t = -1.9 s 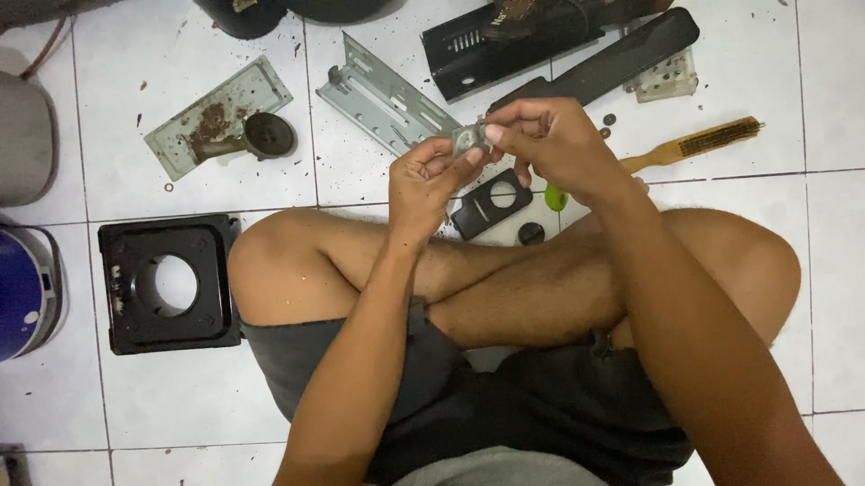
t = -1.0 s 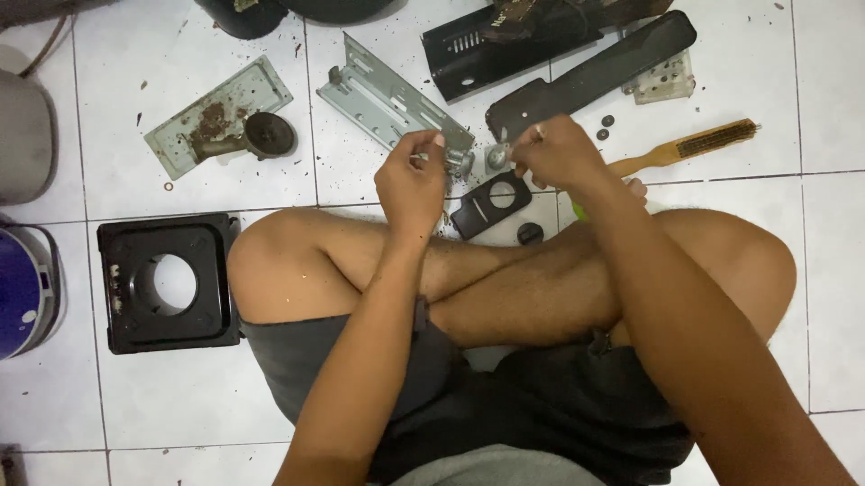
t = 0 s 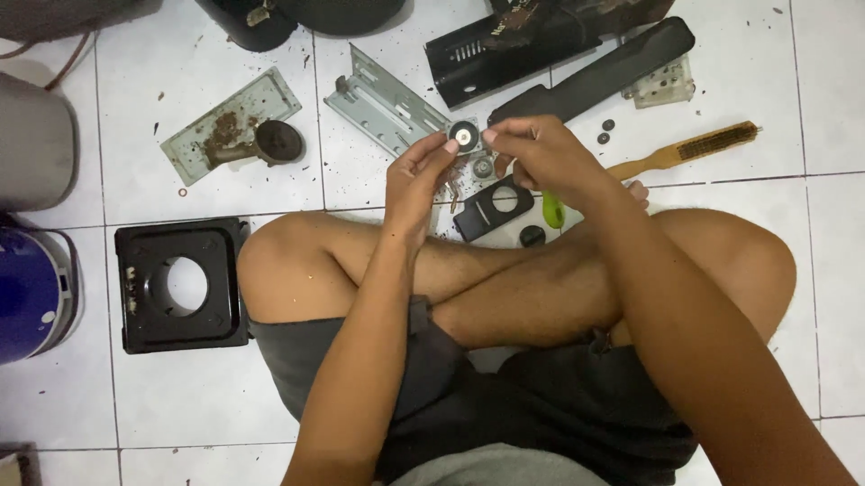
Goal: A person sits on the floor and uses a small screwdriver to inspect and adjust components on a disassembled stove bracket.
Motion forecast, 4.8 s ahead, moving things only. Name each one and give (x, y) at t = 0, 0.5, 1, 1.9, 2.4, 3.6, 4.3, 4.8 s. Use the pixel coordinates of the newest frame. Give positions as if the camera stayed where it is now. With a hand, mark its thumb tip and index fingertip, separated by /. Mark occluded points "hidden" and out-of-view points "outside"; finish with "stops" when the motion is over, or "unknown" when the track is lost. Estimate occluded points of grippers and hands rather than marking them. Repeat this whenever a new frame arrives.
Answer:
right hand: (494, 138)/(481, 142) (489, 136)/(488, 119) (485, 146)/(481, 123) (477, 147)/(480, 141) (478, 147)/(483, 142) (473, 154)/(474, 145) (477, 142)/(486, 146) (478, 143)/(485, 143)

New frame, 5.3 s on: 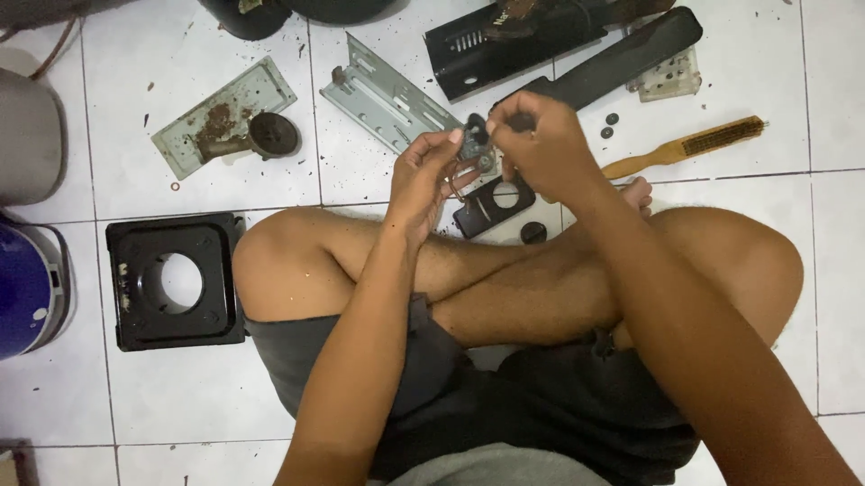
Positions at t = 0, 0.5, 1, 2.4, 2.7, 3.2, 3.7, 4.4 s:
round black rubber diaphragm with metal center: (477, 127) (538, 110) (539, 117) hidden hidden hidden hidden hidden
green-handled screwdriver: hidden (586, 191) (588, 192) (557, 196) (556, 201) (549, 198) (552, 202) (554, 204)
left hand: (458, 133)/(458, 143) (445, 134)/(454, 132) (447, 137)/(455, 134) (449, 127)/(457, 137) (444, 139)/(450, 140) (456, 146)/(461, 136) (448, 136)/(460, 135) (455, 133)/(460, 124)
right hand: (500, 130)/(492, 133) (550, 110)/(544, 118) (551, 116)/(549, 126) (489, 140)/(476, 129) (477, 176)/(467, 133) (493, 131)/(485, 127) (484, 138)/(474, 142) (484, 135)/(479, 139)

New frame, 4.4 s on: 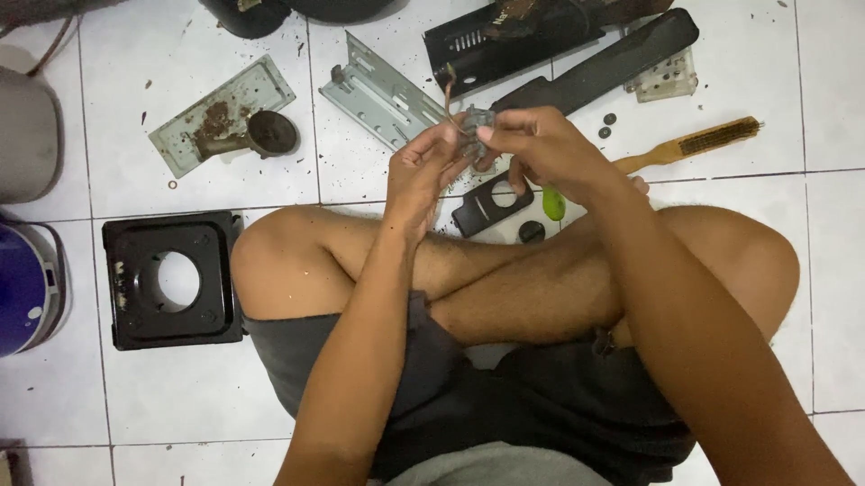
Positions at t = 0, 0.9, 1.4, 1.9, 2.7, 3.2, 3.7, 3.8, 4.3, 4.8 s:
metal gas valve body with copper tube: (474, 130) (459, 146) (428, 141) (429, 139) (427, 146) (422, 143) (427, 143) (428, 143) (428, 145) (433, 152)
green-handled screwdriver: (553, 201) (552, 207) (524, 187) (497, 163) (499, 165) (484, 153) (480, 157) (481, 156) (478, 158) (470, 153)
left hand: (455, 130)/(459, 121) (448, 137)/(453, 136) (413, 125)/(420, 120) (416, 121)/(422, 111) (428, 123)/(430, 125) (416, 122)/(423, 124) (423, 116)/(432, 121) (425, 114)/(432, 120) (437, 121)/(441, 127) (435, 128)/(443, 139)
right hand: (484, 131)/(478, 136) (496, 134)/(485, 147) (499, 159)/(486, 155) (490, 168)/(472, 166) (496, 179)/(466, 157) (487, 161)/(467, 141) (486, 159)/(461, 141) (487, 157)/(463, 142) (485, 159)/(460, 142) (488, 165)/(466, 153)

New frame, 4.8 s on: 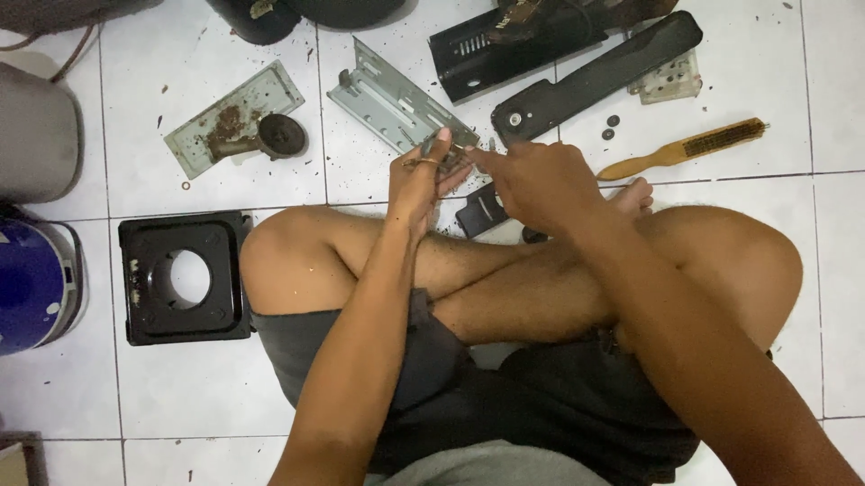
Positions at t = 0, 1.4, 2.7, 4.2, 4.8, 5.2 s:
green-handled screwdriver: (478, 155) (478, 161) (488, 167) (503, 180) (469, 174) (498, 182)
left hand: (444, 131)/(453, 143) (445, 139)/(453, 149) (444, 129)/(448, 136) (426, 124)/(447, 154) (435, 147)/(451, 165) (435, 155)/(449, 166)
right hand: (496, 167)/(475, 156) (499, 173)/(493, 170) (493, 185)/(474, 163) (488, 177)/(474, 166) (486, 185)/(484, 189) (493, 193)/(481, 181)

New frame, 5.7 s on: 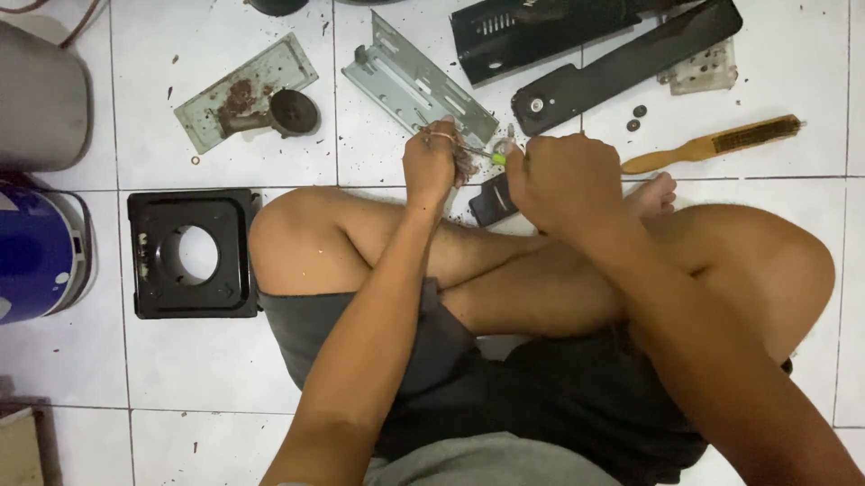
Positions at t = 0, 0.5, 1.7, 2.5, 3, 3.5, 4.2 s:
green-handled screwdriver: (500, 159) (504, 164) (501, 158) (515, 161) (506, 156) (500, 157) (520, 156)
right hand: (512, 149)/(540, 177) (495, 168)/(523, 152) (516, 142)/(533, 183) (501, 168)/(530, 160) (512, 147)/(535, 165) (516, 136)/(533, 186) (510, 152)/(534, 165)

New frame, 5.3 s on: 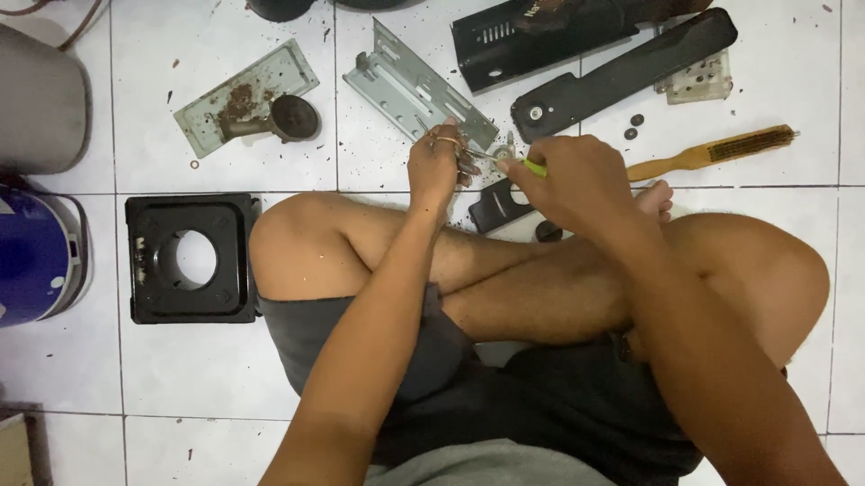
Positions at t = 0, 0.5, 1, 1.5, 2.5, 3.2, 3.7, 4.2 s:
green-handled screwdriver: (527, 166) (500, 165) (510, 168) (511, 168) (500, 164) (518, 166) (522, 162) (561, 120)
right hand: (510, 166)/(537, 174) (513, 152)/(533, 193) (509, 173)/(525, 157) (502, 174)/(524, 158) (512, 157)/(535, 182) (513, 179)/(532, 160) (519, 173)/(533, 157) (564, 125)/(558, 129)

